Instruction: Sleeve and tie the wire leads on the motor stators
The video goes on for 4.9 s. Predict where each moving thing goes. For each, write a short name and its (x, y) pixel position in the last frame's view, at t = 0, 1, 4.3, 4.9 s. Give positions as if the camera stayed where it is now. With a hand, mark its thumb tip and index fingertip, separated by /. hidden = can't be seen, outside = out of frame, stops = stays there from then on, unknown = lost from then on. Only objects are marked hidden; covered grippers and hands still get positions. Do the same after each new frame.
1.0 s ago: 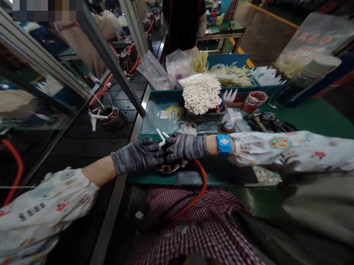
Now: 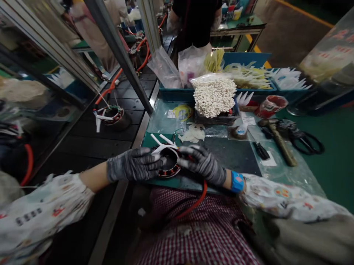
left hand: (153, 169)/(162, 169) (182, 149)/(184, 144) unknown
right hand: (185, 165)/(178, 161) (190, 169)/(191, 155) (167, 164)/(168, 161) (187, 153)/(184, 139)

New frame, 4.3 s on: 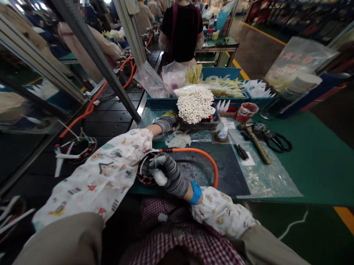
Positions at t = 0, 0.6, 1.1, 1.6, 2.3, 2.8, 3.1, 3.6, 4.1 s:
motor stator with orange cable and white sleeves: (150, 169) (154, 167) (152, 168) (150, 169) (155, 174) (157, 178) (159, 179) (162, 177) (162, 176)
right hand: (151, 171)/(152, 167) (172, 159)/(169, 145) (156, 173)/(148, 165) (148, 179)/(148, 174) (157, 191)/(153, 191) (157, 200)/(148, 199) (171, 207)/(159, 204) (171, 191)/(169, 165) (171, 191)/(170, 165)

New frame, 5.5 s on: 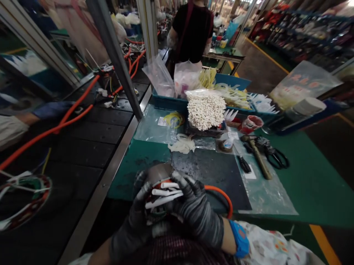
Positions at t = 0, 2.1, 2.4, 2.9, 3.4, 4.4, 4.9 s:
black-handled screwdriver: (244, 163) (231, 211) (198, 209) stops
left hand: (167, 222)/(146, 189) (175, 204)/(160, 176) (176, 204)/(160, 178) (175, 206)/(159, 180) (174, 205)/(157, 180) (175, 205)/(157, 184) (173, 204)/(155, 177)
right hand: (164, 202)/(168, 175) (249, 223)/(230, 205) (204, 212)/(185, 201) (203, 211)/(185, 205) (198, 207)/(183, 202) (199, 208)/(181, 205) (213, 216)/(191, 206)

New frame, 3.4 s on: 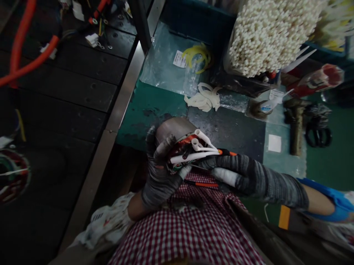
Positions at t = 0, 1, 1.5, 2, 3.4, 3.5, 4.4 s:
motor stator with orange cable and white sleeves: (177, 144) (178, 144) (176, 142) (170, 125) (175, 126) (176, 126) (172, 130)
black-handled screwdriver: (209, 171) (211, 171) (211, 172) (273, 135) (277, 138) stops
white cable tie: hidden hidden hidden hidden hidden (195, 155) (182, 122)
left hand: (184, 162)/(170, 137) (185, 163)/(169, 141) (183, 162)/(167, 133) (175, 134)/(168, 102) (183, 141)/(178, 138) (183, 142)/(178, 138) (184, 141)/(183, 137)
right hand: (214, 171)/(196, 163) (214, 172)/(194, 165) (231, 183)/(209, 171) (271, 128)/(274, 114) unknown

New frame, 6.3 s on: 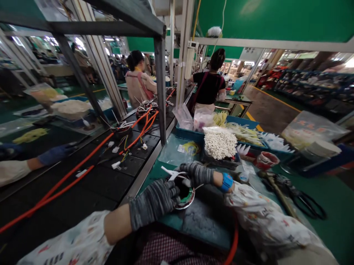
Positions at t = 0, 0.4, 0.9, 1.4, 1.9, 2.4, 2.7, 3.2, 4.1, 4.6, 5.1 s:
motor stator with orange cable and white sleeves: (180, 191) (180, 192) (178, 190) (179, 190) (180, 190) (180, 191) (179, 192) (180, 192) (172, 192) hidden hidden
small glue bottle: (243, 177) (243, 177) (243, 177) (243, 177) (243, 177) (243, 177) (243, 177) (243, 177) (243, 177) (248, 174) (219, 199)
white cable tie: hidden hidden hidden (224, 171) (192, 215) (188, 217) (182, 206) (184, 206) (181, 200) hidden hidden
left hand: (175, 200)/(177, 201) (179, 209)/(177, 199) (186, 204)/(179, 200) (185, 207)/(179, 201) (184, 211)/(179, 201) (182, 212)/(179, 202) (180, 211)/(179, 201) (181, 211)/(180, 201) (180, 207)/(180, 205) unknown
right hand: (182, 181)/(174, 175) (206, 180)/(200, 176) (211, 153)/(210, 150) (225, 167)/(232, 167) (218, 227)/(216, 223) (198, 232)/(189, 230) (180, 196)/(178, 192) (183, 195)/(181, 193) (180, 186)/(178, 190) (248, 177)/(252, 177) (219, 202)/(219, 200)

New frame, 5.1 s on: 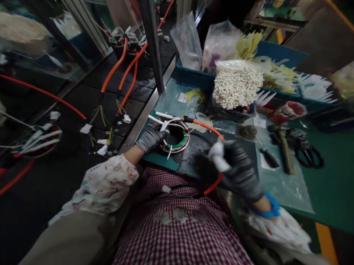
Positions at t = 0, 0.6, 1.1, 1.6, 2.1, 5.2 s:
motor stator with orange cable and white sleeves: hidden (175, 153) (179, 152) (191, 147) (197, 145) hidden
small glue bottle: (217, 150) (191, 175) (193, 173) (210, 164) (215, 160) hidden
white cable tie: hidden (181, 186) (184, 184) (194, 180) (200, 178) hidden
right hand: (217, 153)/(218, 151) (185, 178)/(181, 173) (188, 172)/(190, 176) (203, 163)/(202, 164) (207, 160)/(206, 160) (131, 188)/(103, 201)

